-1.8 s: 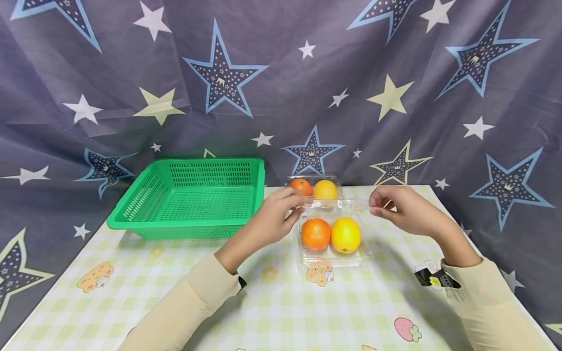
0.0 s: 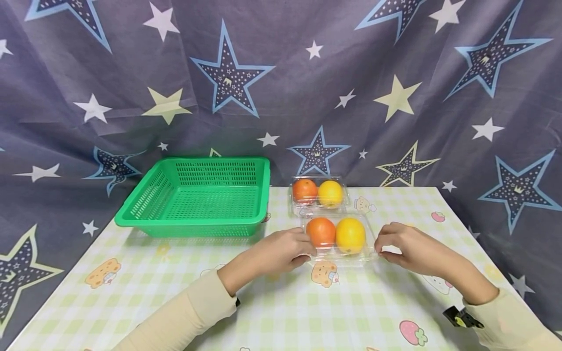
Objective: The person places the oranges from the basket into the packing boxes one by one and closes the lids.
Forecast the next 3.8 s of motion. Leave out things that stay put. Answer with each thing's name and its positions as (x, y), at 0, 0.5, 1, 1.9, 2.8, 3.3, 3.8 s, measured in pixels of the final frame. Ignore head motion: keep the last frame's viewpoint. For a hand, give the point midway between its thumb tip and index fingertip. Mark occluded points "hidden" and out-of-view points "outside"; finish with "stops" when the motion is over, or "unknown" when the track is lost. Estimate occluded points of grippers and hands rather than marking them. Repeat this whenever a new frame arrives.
right hand: (370, 254) (369, 256) (369, 259) (359, 263) (360, 257) stops

